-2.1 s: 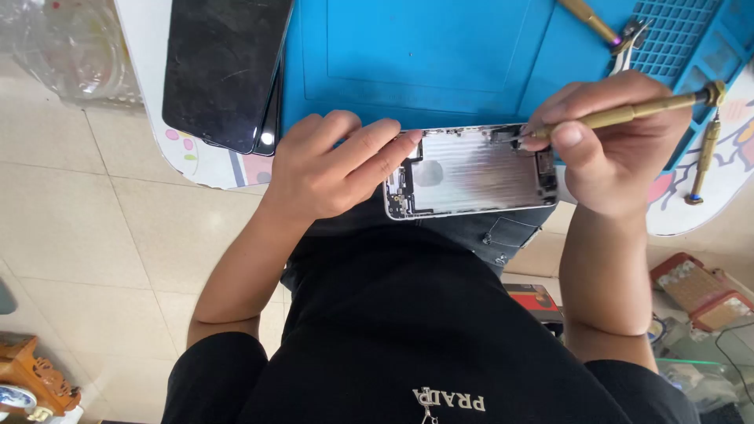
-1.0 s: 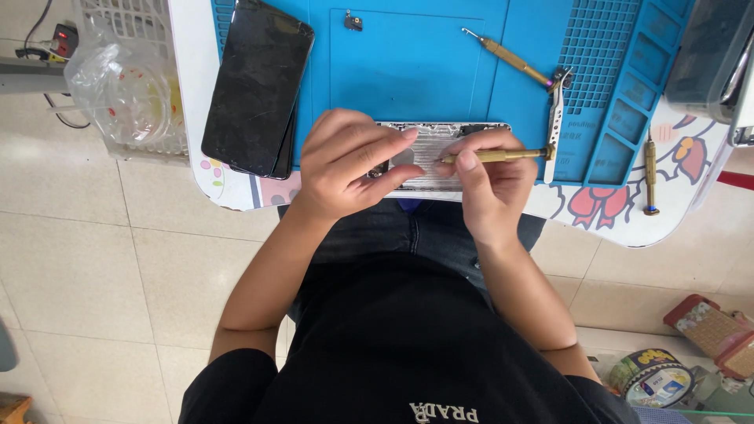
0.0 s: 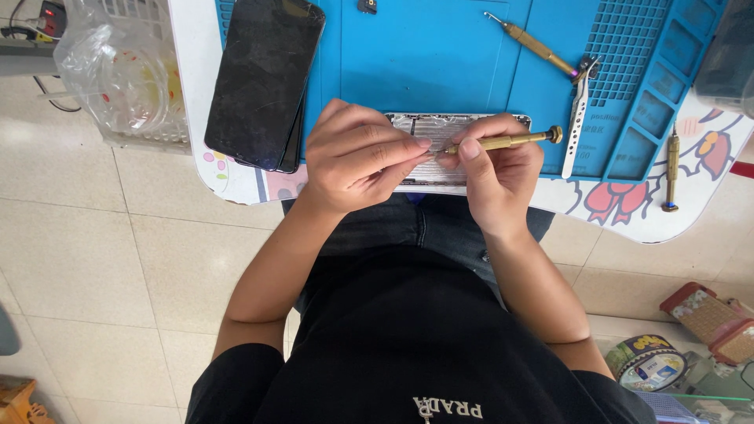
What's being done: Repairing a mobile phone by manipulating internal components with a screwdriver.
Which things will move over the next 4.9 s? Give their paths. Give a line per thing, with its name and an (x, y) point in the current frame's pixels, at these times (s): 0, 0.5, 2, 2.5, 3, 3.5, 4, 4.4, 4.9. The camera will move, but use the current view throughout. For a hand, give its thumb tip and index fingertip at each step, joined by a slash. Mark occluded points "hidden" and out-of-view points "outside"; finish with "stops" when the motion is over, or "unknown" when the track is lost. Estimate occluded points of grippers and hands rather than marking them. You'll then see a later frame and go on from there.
brass precision screwdriver: (497, 143) (496, 139) (548, 181) (548, 178) (549, 175) (548, 173) (542, 173) (542, 168) (566, 159)
left hand: (430, 154)/(425, 145) (430, 150)/(425, 142) (412, 121)/(411, 121) (419, 121)/(419, 115) (414, 112)/(414, 115) (412, 109)/(417, 109) (421, 118)/(407, 116) (414, 112)/(400, 106) (422, 123)/(423, 102)
right hand: (468, 142)/(467, 139) (467, 136)/(467, 138) (513, 169)/(525, 163) (512, 165)/(523, 160) (513, 164)/(524, 158) (514, 161)/(524, 155) (506, 154)/(517, 151) (511, 147)/(522, 145) (551, 144)/(550, 140)

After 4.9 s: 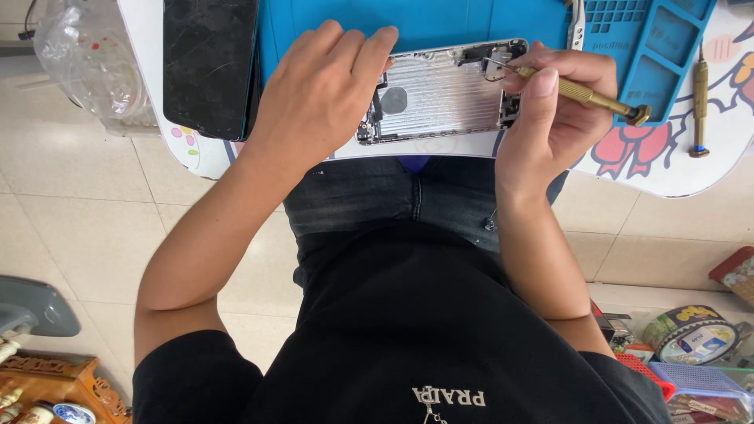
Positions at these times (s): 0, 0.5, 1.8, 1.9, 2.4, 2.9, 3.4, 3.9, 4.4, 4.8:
silver phone housing: (442, 92) (477, 90) (485, 121) (485, 120) (484, 123) (483, 123) (485, 125) (484, 127) stops
brass precision screwdriver: (568, 88) (680, 124) (616, 103) (614, 101) (609, 104) (604, 97) (606, 98) (598, 92) (600, 96) (606, 98)
left hand: (388, 62)/(384, 34) (391, 83)/(396, 84) (397, 122)/(415, 124) (399, 120)/(413, 126) (406, 120)/(406, 136) (404, 123)/(415, 131) (403, 131)/(423, 128) stops
right hand: (546, 70)/(547, 66) (681, 115)/(672, 90) (610, 114)/(622, 75) (609, 114)/(619, 73) (603, 116)/(610, 81) (594, 108)/(603, 69) (597, 107)/(599, 83) (598, 111)/(598, 75) (601, 115)/(603, 80) (608, 117)/(594, 102)

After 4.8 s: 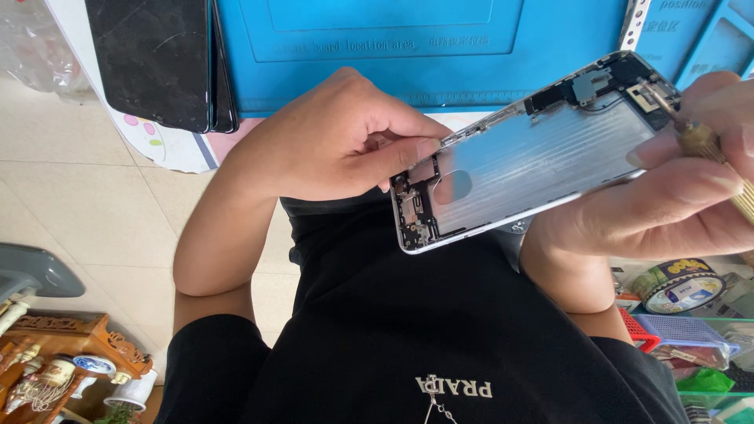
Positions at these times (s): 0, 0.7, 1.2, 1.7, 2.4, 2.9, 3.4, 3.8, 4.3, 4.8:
silver phone housing: (535, 153) (533, 153) (532, 151) (521, 150) (506, 150) (454, 180) (444, 168) (446, 161) (439, 159) (428, 152)
brass precision screwdriver: (714, 160) (710, 153) (705, 154) (691, 165) (643, 162) (514, 149) (485, 110) (481, 108) (472, 100) (467, 102)
left hand: (426, 149)/(452, 143) (420, 154)/(457, 141) (406, 141)/(450, 130) (398, 139)/(438, 133) (400, 137)/(431, 133) (381, 142)/(401, 142) (370, 134)/(389, 148) (371, 134)/(383, 149) (367, 137)/(377, 155) (354, 126)/(369, 148)
right hand: (718, 196)/(689, 154) (719, 184)/(668, 153) (720, 198)/(669, 155) (704, 194)/(696, 147) (644, 172)/(654, 129) (490, 158)/(468, 124) (428, 128)/(422, 113) (419, 119)/(416, 108) (415, 120)/(403, 109) (398, 118)/(398, 104)

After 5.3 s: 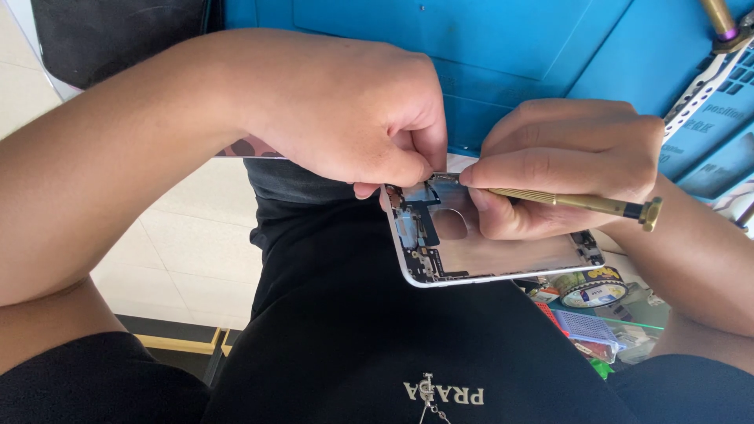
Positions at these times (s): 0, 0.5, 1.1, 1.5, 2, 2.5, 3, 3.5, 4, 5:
brass precision screwdriver: (554, 199) (573, 181) (560, 179) (558, 178) (557, 171) (555, 171) (557, 169) (559, 169) (557, 173) (578, 178)
left hand: (414, 176)/(412, 203) (415, 178)/(425, 196) (418, 174)/(416, 198) (417, 174)/(414, 200) (415, 177)/(413, 201) (417, 178)/(415, 201) (418, 177)/(407, 203) (421, 173)/(418, 198) (423, 181)/(425, 200) (420, 176)/(428, 196)
right hand: (465, 179)/(471, 166) (495, 176)/(490, 160) (477, 180)/(489, 158) (476, 187)/(488, 161) (477, 181)/(487, 155) (476, 182)/(489, 155) (480, 178)/(495, 154) (482, 175)/(497, 158) (480, 179)/(493, 163) (496, 178)/(505, 161)

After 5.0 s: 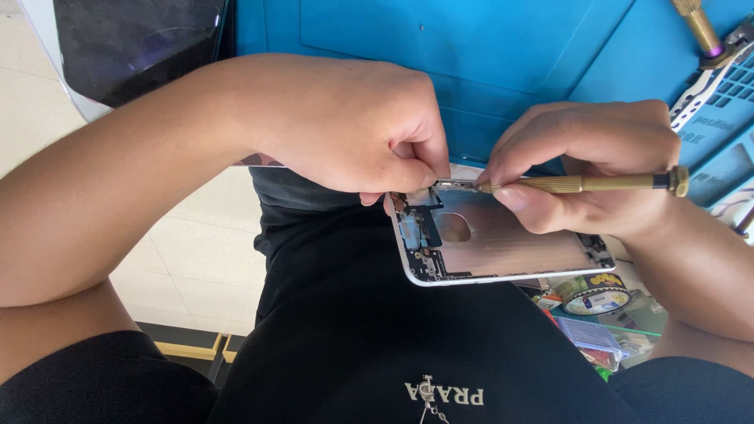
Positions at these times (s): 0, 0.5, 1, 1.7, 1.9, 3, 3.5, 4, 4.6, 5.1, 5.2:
brass precision screwdriver: (571, 184) (594, 203) (569, 193) (556, 189) (558, 189) (556, 189) (556, 188) (558, 192) (561, 190) (557, 187) (575, 189)
right hand: (494, 183)/(502, 167) (535, 190)/(527, 171) (499, 187)/(495, 172) (488, 176)/(486, 166) (488, 174)/(487, 165) (483, 174)/(487, 165) (484, 175)/(487, 165) (483, 177)/(490, 165) (489, 169)/(492, 160) (498, 171)/(501, 161) (514, 170)/(512, 165)

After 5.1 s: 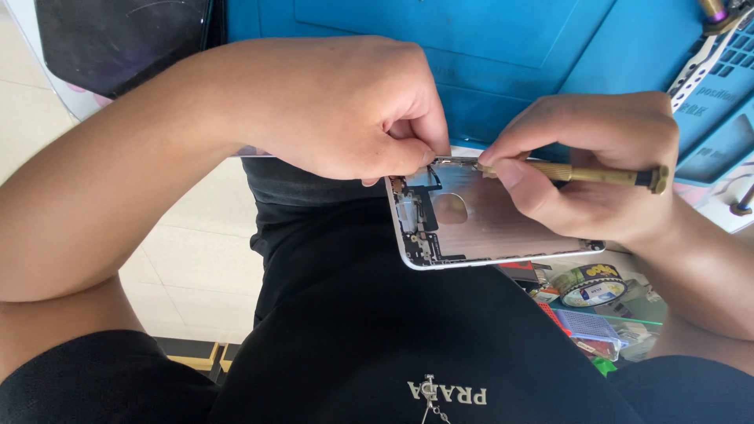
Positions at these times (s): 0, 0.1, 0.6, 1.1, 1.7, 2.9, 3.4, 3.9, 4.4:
silver phone housing: (492, 210) (494, 213) (522, 249) (594, 131) (593, 94) stops
brass precision screwdriver: (558, 172) (577, 173) (690, 310) (606, 197) (593, 173) (587, 171) (586, 172) (585, 173) (577, 173)
left hand: (416, 160)/(420, 183) (421, 160)/(425, 184) (426, 202)/(455, 199) (455, 162)/(482, 119) (455, 153)/(480, 105) (459, 152)/(481, 103) (460, 153)/(476, 110) (460, 148)/(484, 103) (460, 148)/(484, 102)
right hand: (496, 158)/(500, 148) (514, 156)/(511, 151) (693, 340)/(672, 268) (541, 174)/(570, 162) (532, 145)/(551, 146) (525, 148)/(547, 144) (527, 153)/(545, 147) (521, 156)/(543, 147) (520, 154)/(541, 145)

